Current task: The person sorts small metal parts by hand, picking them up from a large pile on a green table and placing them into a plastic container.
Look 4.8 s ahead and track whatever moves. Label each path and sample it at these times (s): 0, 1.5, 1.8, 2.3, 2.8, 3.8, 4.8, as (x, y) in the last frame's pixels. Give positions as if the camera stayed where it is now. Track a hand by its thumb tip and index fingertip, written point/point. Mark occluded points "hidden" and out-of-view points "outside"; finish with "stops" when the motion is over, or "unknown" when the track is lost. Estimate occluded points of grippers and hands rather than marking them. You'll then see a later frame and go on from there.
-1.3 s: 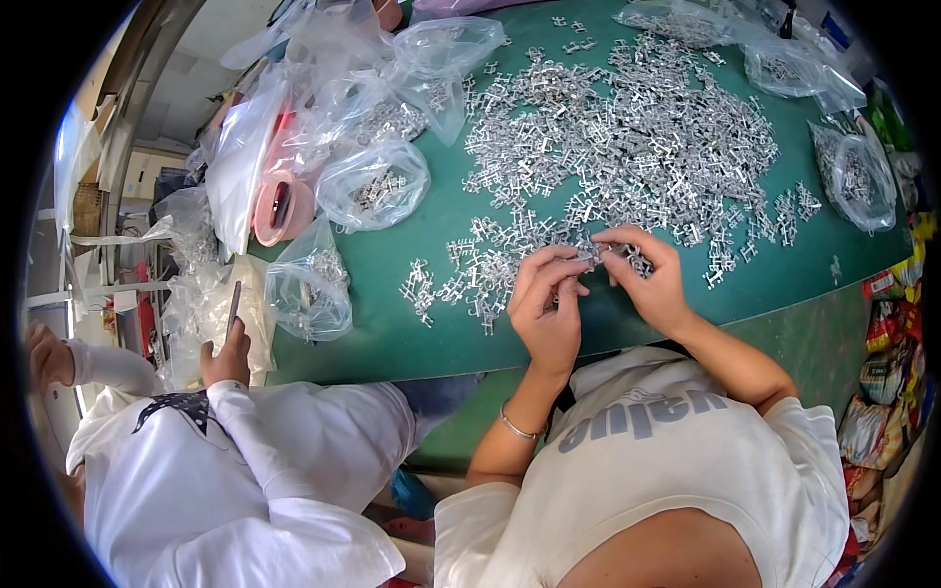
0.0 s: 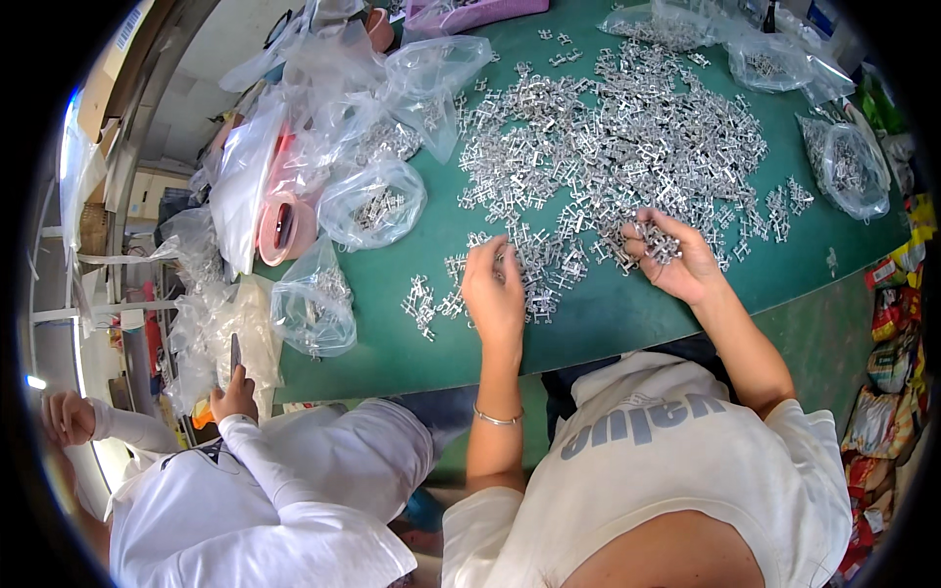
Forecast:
left hand: (508, 250)/(502, 240) (538, 241)/(534, 212) (583, 239)/(575, 187) (607, 263)/(600, 232) (529, 230)/(529, 219) (611, 236)/(622, 207) (570, 202)/(575, 173)
right hand: (655, 210)/(637, 212) (594, 275)/(596, 229) (637, 267)/(640, 209) (686, 215)/(676, 185) (688, 179)/(684, 140) (669, 221)/(663, 205) (679, 193)/(679, 177)

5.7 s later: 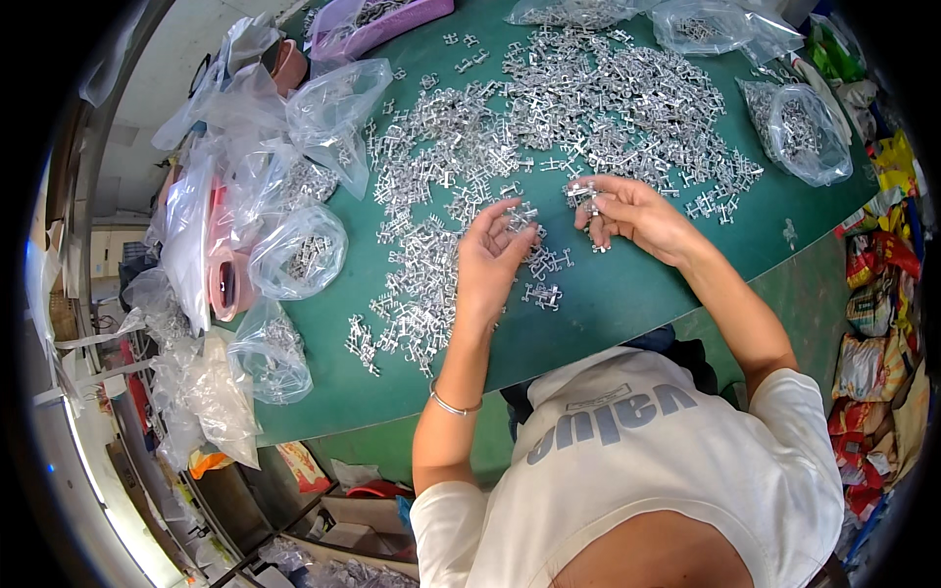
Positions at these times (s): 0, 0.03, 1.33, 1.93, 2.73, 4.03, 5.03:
handful of small silver metal parts: (587, 206) (588, 206) (589, 242) (615, 239) (610, 244) (620, 255) (627, 263)
small bunch of silver metal parts: (520, 219) (523, 221) (549, 242) (551, 251) (553, 244) (554, 268) (555, 266)
left hand: (529, 233)/(517, 199) (531, 235)/(519, 200) (558, 256)/(542, 222) (559, 262)/(550, 236) (539, 239)/(541, 230) (572, 268)/(572, 261) (572, 267)/(569, 256)
right hand: (595, 199)/(572, 188) (595, 201)/(573, 187) (587, 220)/(569, 227) (584, 236)/(579, 230) (585, 221)/(577, 224) (597, 248)/(583, 238) (598, 260)/(607, 253)

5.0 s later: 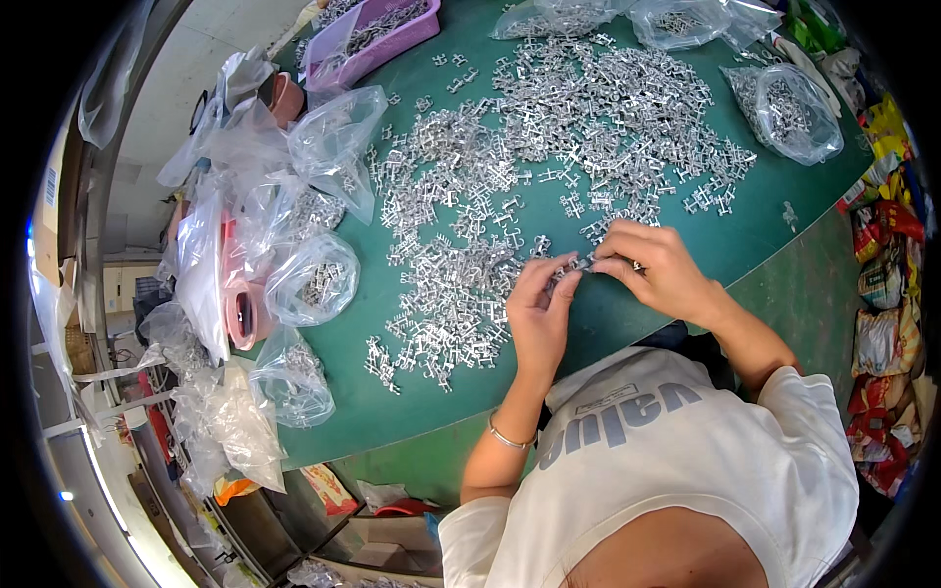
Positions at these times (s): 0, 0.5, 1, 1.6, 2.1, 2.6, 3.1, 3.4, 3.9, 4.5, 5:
handful of small silver metal parts: (629, 265) (617, 266) (618, 273) (611, 232) (586, 223) (616, 262) (609, 278) (615, 286) (688, 269) (647, 226) (657, 245)
small bunch of silver metal parts: (560, 273) (555, 285) (547, 291) (528, 297) (546, 310) (562, 302) (553, 294) hidden hidden hidden hidden
left hand: (576, 273)/(573, 263) (576, 277)/(570, 277) (566, 273)/(565, 275) (501, 289)/(517, 302) (550, 300)/(548, 280) (548, 293)/(554, 265) (564, 303)/(544, 259) (584, 304)/(581, 258) (568, 298)/(565, 274) (565, 300)/(568, 284) (574, 293)/(560, 260)
right hand: (601, 264)/(609, 257) (601, 268)/(609, 263) (589, 276)/(593, 283) (605, 236)/(607, 221) (571, 231)/(563, 217) (603, 238)/(581, 244) (609, 245)/(575, 255) (608, 249)/(595, 268) (675, 228)/(664, 236) (628, 243)/(631, 218) (658, 244)/(626, 232)

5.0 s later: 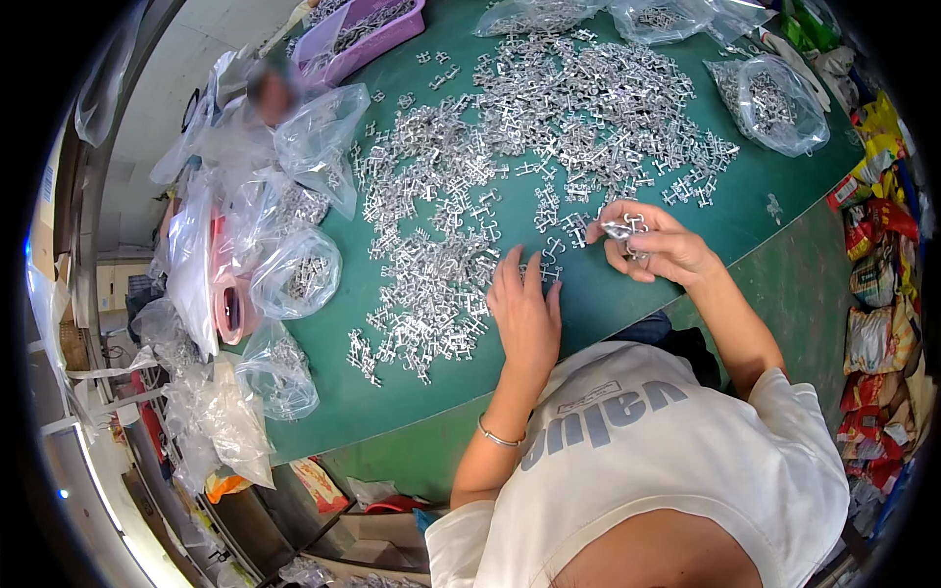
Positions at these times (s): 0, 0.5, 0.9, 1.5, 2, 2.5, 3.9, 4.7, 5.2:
handful of small silver metal parts: (631, 235) (614, 240) (600, 244) (567, 244) (568, 271) (575, 268) (581, 243) (555, 200) (552, 181)
left hand: (551, 285)/(536, 253) (533, 301)/(522, 285) (527, 312)/(515, 292) (531, 325)/(507, 302) (510, 324)/(488, 310) (466, 313)/(442, 293) (498, 305)/(497, 274) (497, 308)/(495, 291) (496, 310)/(495, 295)
right hand: (631, 234)/(600, 223) (566, 255)/(553, 241) (593, 226)/(565, 218) (549, 255)/(541, 248) (552, 280)/(536, 258) (565, 287)/(543, 263) (558, 212)/(549, 223) (526, 176)/(518, 178) (544, 147)/(522, 150)

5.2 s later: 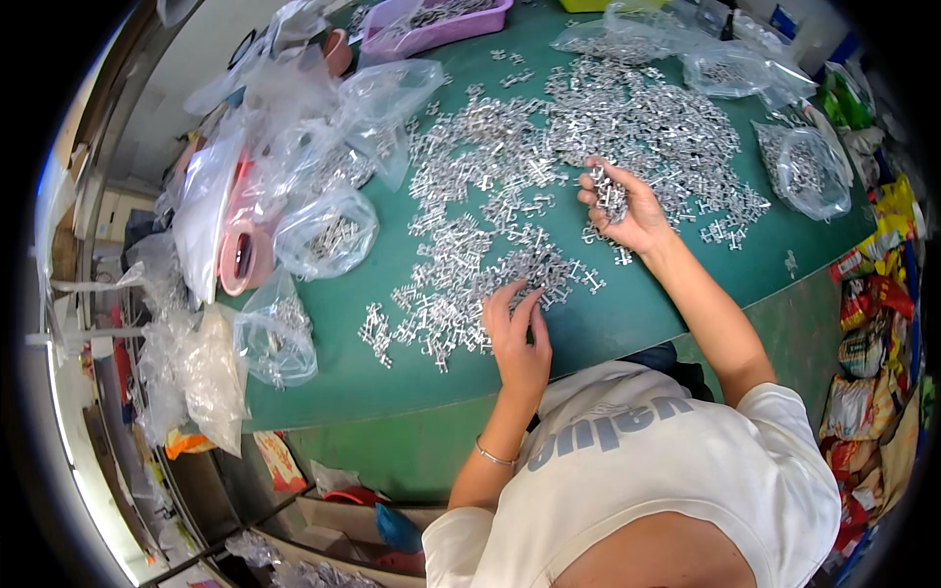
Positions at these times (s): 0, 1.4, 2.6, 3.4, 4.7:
handful of small silver metal parts: (610, 197) hidden hidden hidden (533, 246)
left hand: (533, 308)/(537, 292) (522, 278)/(521, 258) (440, 295)/(425, 270) (442, 297)/(432, 275) (430, 302)/(438, 288)
right hand: (610, 163)/(589, 162) (575, 209)/(567, 193) (581, 228)/(575, 220) (523, 270)/(515, 249) (508, 263)/(507, 254)

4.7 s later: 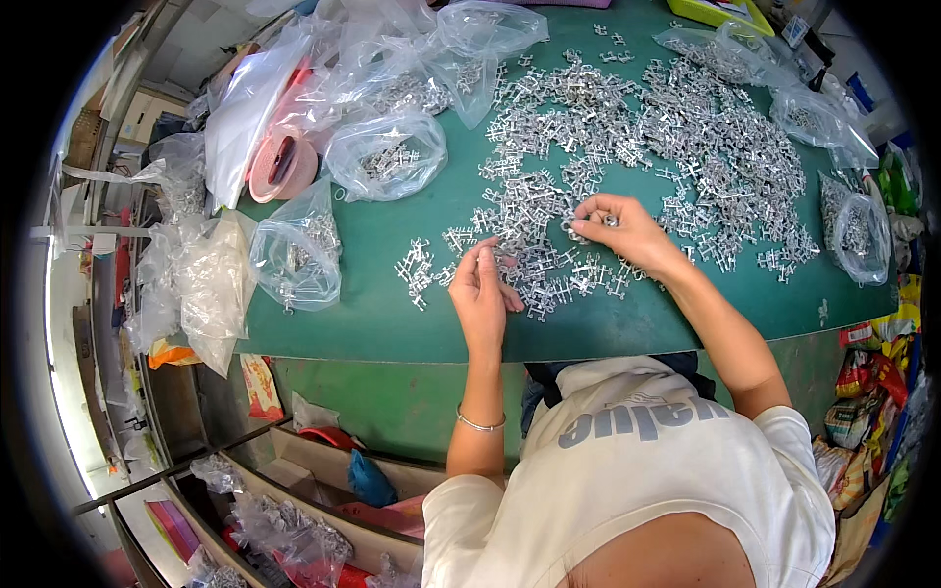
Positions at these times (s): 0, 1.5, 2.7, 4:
handful of small silver metal parts: (604, 222) (636, 241) (641, 269) (623, 277)
left hand: (486, 251)/(496, 239) (573, 258)/(570, 242) (585, 274)/(590, 268) (576, 268)/(579, 257)
right hand: (576, 232)/(575, 223) (616, 235)/(610, 232) (615, 258)/(606, 256) (613, 250)/(603, 248)

